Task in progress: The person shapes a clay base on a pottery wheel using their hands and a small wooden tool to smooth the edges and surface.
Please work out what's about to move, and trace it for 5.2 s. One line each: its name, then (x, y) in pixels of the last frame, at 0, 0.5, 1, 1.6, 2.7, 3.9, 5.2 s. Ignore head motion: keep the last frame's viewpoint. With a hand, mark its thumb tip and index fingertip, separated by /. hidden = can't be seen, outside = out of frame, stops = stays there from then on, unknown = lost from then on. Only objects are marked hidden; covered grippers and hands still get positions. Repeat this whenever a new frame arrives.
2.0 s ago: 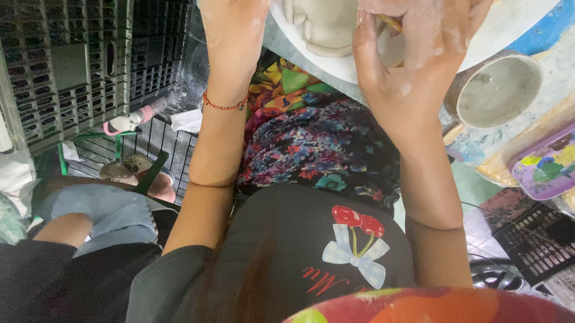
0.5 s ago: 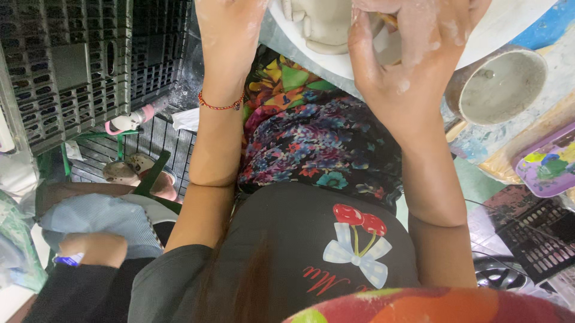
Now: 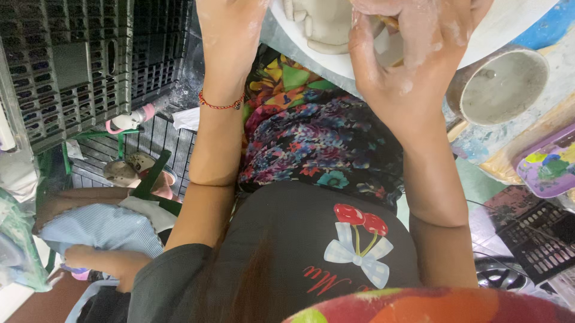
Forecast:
left hand: outside/(253, 3) outside/(248, 12) outside/(252, 10) outside/(252, 10) outside/(250, 13) outside outside
right hand: (372, 36)/(377, 19) (371, 36)/(380, 19) (361, 31)/(377, 24) (371, 37)/(368, 23) (377, 29)/(380, 20) (370, 34)/(380, 17) (373, 41)/(371, 28)

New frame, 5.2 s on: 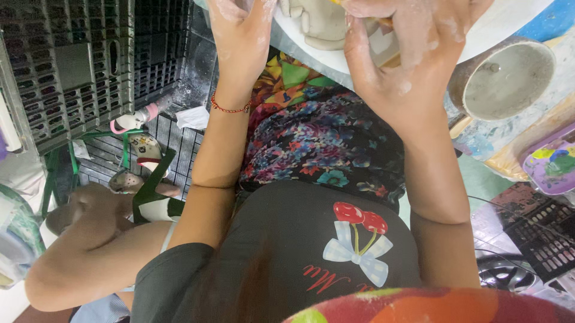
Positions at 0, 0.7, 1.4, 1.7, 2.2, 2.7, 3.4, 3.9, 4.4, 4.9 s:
yellow pointed sculpting tool: (377, 16) (383, 16) (406, 5) (401, 17) (392, 37) (404, 53) (403, 52) (400, 58) (422, 66) (415, 64)
left hand: outside outside outside outside (262, 25)/(299, 14) (276, 52)/(313, 47) (285, 53)/(329, 48) (287, 51)/(326, 50) (299, 54)/(348, 43) (314, 64)/(358, 43)
right hand: (368, 36)/(365, 23) (369, 33)/(377, 14) (389, 23)/(399, 9) (393, 9)/outside (409, 31)/(424, 34) (413, 55)/(435, 46) (417, 57)/(420, 45) (414, 64)/(416, 57) (436, 76)/(439, 62) (425, 70)/(429, 63)

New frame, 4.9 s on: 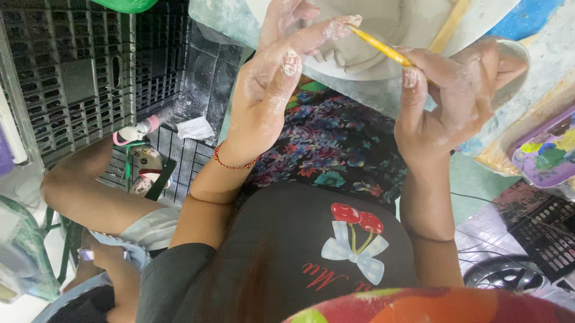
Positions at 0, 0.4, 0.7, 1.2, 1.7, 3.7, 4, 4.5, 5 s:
yellow pointed sculpting tool: (397, 57) (394, 58) (358, 54) (341, 53) (345, 62) outside stops
white round pottery wheel: (382, 22) (382, 22) (387, 27) (376, 26) (377, 26) outside outside outside outside
grey clay dish: (358, 27) (358, 27) (355, 28) (359, 27) (363, 29) outside outside outside outside
left hand: (294, 59)/(338, 39) (296, 42)/outside (284, 52)/(281, 6) (282, 65)/(287, 12) (283, 67)/(292, 12) (254, 19)/outside outside outside outside
right hand: (406, 63)/(410, 56) (405, 73)/(403, 62) (374, 75)/(370, 60) (356, 78)/(354, 66) (366, 96)/(363, 80) unknown

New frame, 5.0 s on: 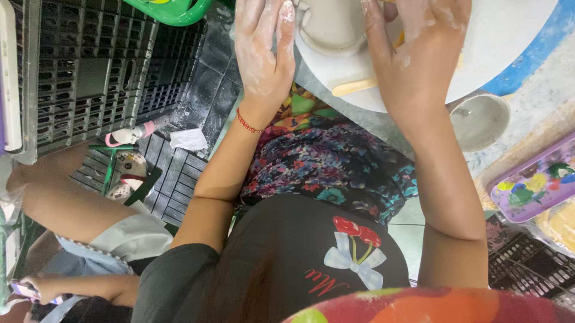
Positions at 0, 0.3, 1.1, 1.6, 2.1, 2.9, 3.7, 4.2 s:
left hand: (288, 13)/outside (290, 17)/outside (290, 19)/(288, 1) (291, 21)/(290, 5) (292, 22)/(290, 6) (293, 21)/(291, 7) (294, 24)/(294, 11) (294, 24)/(294, 11)
right hand: (378, 16)/(377, 8) (381, 18)/(378, 6) (381, 25)/(376, 11) (379, 28)/(378, 15) (378, 30)/(376, 16) (377, 37)/(372, 19) (381, 39)/(374, 24) (379, 39)/(374, 25)

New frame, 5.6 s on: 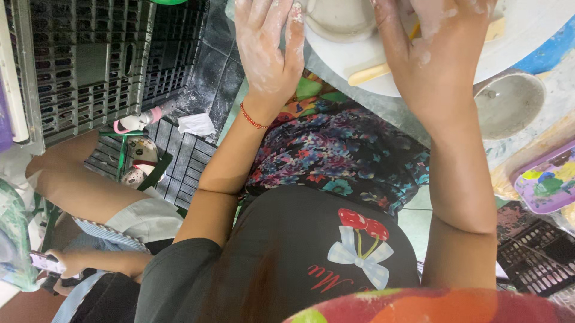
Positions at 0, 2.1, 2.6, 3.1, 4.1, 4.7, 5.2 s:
thin yellow brush: hidden hidden (430, 50) (495, 117) (482, 102) (480, 105) (493, 118)
white round pottery wheel: (429, 28) (429, 28) (442, 34) (433, 42) (414, 45) (410, 48) (407, 49)
grey clay dish: (341, 14) (341, 14) (377, 33) (460, 65) (532, 66) (528, 69) (524, 70)
left hand: (296, 11)/outside (295, 17)/outside (295, 22)/outside (342, 74)/(361, 41) (400, 99)/(436, 69) (397, 94)/(437, 68) (395, 91)/(432, 67)
right hand: (395, 20)/(394, 4) (422, 21)/(438, 13) (438, 81)/(440, 71) (505, 130)/(514, 136) (484, 126)/(489, 122) (481, 124)/(490, 121) (486, 129)/(494, 132)

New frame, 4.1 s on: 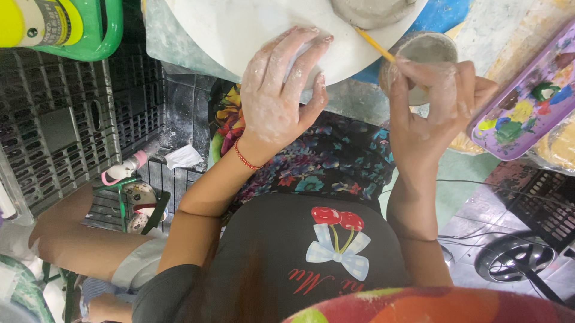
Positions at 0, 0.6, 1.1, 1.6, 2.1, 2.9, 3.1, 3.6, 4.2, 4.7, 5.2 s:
thin yellow brush: (388, 57) (392, 59) (410, 68) (392, 73) (402, 78) (423, 80) (382, 95) (384, 89) (374, 96) (379, 90) (395, 71)
white round pottery wheel: (298, 24) (295, 28) (292, 29) (295, 31) (294, 34) (295, 35) (294, 36) (290, 37) (289, 38) stops
grey clay dish: (374, 9) (371, 13) (366, 15) (363, 22) (354, 28) (350, 32) (348, 33) (348, 33) (344, 35) stops
left hand: (313, 77)/(324, 39) (308, 74)/(323, 38) (303, 71)/(317, 38) (297, 60)/(306, 39) (275, 52)/(291, 35) (264, 46)/(277, 35) (258, 45)/(271, 35) (259, 45)/(272, 34) (252, 41)/(268, 33) stops
right hand: (401, 78)/(399, 73) (402, 76)/(404, 72) (410, 80)/(413, 81) (399, 91)/(403, 88) (408, 89)/(411, 90) (425, 96)/(430, 96) (395, 105)/(400, 110) (389, 99)/(395, 95) (384, 106)/(389, 107) (384, 95)/(391, 98) (400, 82)/(408, 74)

